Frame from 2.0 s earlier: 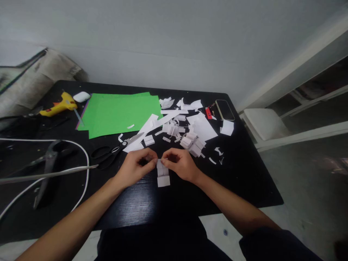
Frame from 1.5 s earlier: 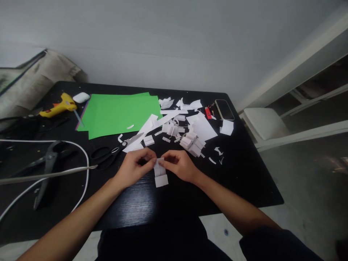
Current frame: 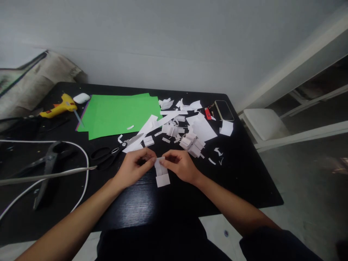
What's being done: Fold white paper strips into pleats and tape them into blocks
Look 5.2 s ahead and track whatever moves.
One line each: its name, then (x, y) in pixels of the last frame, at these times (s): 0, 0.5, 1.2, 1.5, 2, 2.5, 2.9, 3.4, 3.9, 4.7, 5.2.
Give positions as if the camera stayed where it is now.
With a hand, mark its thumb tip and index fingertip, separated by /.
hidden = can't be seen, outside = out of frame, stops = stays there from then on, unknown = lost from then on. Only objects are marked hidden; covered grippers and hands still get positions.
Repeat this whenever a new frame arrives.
folded white paper strip: (162, 172) (163, 170) (161, 167) (161, 166) (163, 167) (160, 164) (159, 164) (160, 163) (158, 167) (161, 165) (163, 162)
left hand: (156, 158)/(155, 160) (154, 157)/(154, 160) (155, 156)/(157, 155) (157, 159)/(159, 154) (158, 160)/(163, 153) (155, 153)/(154, 154) (155, 152)/(154, 152) (155, 154)/(156, 149) (156, 156)/(156, 154) stops
right hand: (159, 161)/(160, 162) (159, 161)/(161, 161) (159, 159)/(161, 159) (162, 152)/(157, 152) (163, 150)/(157, 153) (158, 160)/(157, 155) (157, 161)/(158, 156) (158, 159)/(161, 155) (158, 159)/(160, 154) (160, 157)/(160, 150) (163, 155)/(160, 146)

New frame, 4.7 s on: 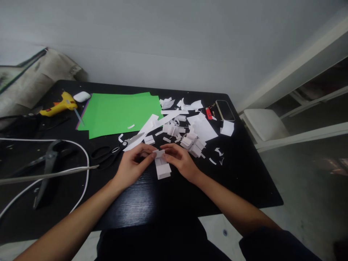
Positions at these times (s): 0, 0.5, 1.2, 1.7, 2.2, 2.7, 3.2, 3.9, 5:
folded white paper strip: (162, 165) (164, 161) (160, 154) (162, 160) (159, 165) (159, 165) (160, 162) (161, 163) (163, 157)
left hand: (157, 154)/(156, 151) (155, 155)/(156, 152) (152, 150)/(152, 148) (155, 154)/(156, 151) (156, 154)/(156, 152) (155, 154)/(153, 152) (158, 157)/(158, 153) (159, 157)/(159, 155) (160, 162)/(158, 154)
right hand: (162, 157)/(161, 149) (164, 155)/(161, 146) (162, 157)/(162, 146) (163, 156)/(162, 149) (163, 156)/(164, 153) (164, 155)/(168, 150) (162, 156)/(163, 151) (163, 156)/(163, 157) (163, 155)/(166, 146)

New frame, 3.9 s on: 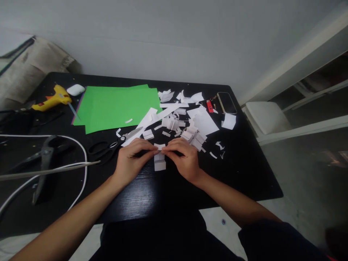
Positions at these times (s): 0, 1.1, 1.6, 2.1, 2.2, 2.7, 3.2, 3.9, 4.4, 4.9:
folded white paper strip: (160, 157) (162, 152) (159, 150) stops
left hand: (157, 151)/(158, 150) (159, 157)/(157, 148) (158, 151)/(156, 145) (157, 149)/(155, 143) (157, 149)/(156, 143) (158, 153)/(155, 145) (158, 152)/(157, 150) (153, 145)/(151, 137) (156, 153)/(157, 140) (153, 147)/(154, 150)
right hand: (162, 150)/(162, 152) (162, 150)/(165, 141) (162, 149)/(164, 145) (164, 147)/(164, 143) (164, 147)/(164, 143) (161, 152)/(164, 148) (161, 153)/(164, 150) (162, 152)/(163, 142) (164, 146)/(165, 148) (161, 150)/(162, 148)

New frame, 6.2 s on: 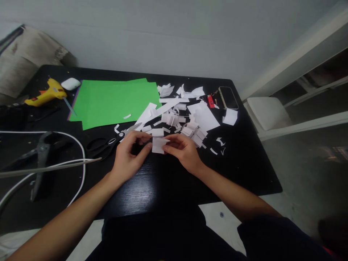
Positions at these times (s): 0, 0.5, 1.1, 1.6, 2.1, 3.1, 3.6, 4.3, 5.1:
folded white paper strip: (159, 143) (157, 146) (164, 144) (164, 147) (162, 144) (159, 149) stops
left hand: (150, 144)/(150, 138) (154, 147)/(155, 142) (154, 149)/(160, 150) (154, 150)/(160, 148) (158, 149)/(151, 146) (159, 151)/(153, 148) (159, 151)/(155, 149) stops
right hand: (161, 148)/(165, 140) (161, 148)/(163, 143) (166, 140)/(168, 129) (163, 143)/(166, 143) (162, 146)/(166, 136) (160, 151)/(161, 146) (160, 154)/(162, 147) (157, 156)/(162, 148) (156, 157)/(161, 150)

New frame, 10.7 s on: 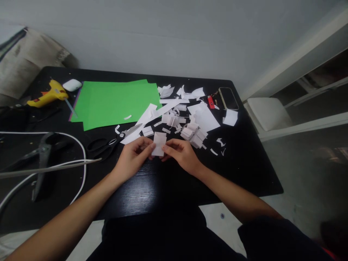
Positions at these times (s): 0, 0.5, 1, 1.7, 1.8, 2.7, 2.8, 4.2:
left hand: (156, 145)/(155, 149) (155, 145)/(154, 148) (157, 146)/(155, 149) (160, 149)/(157, 149) stops

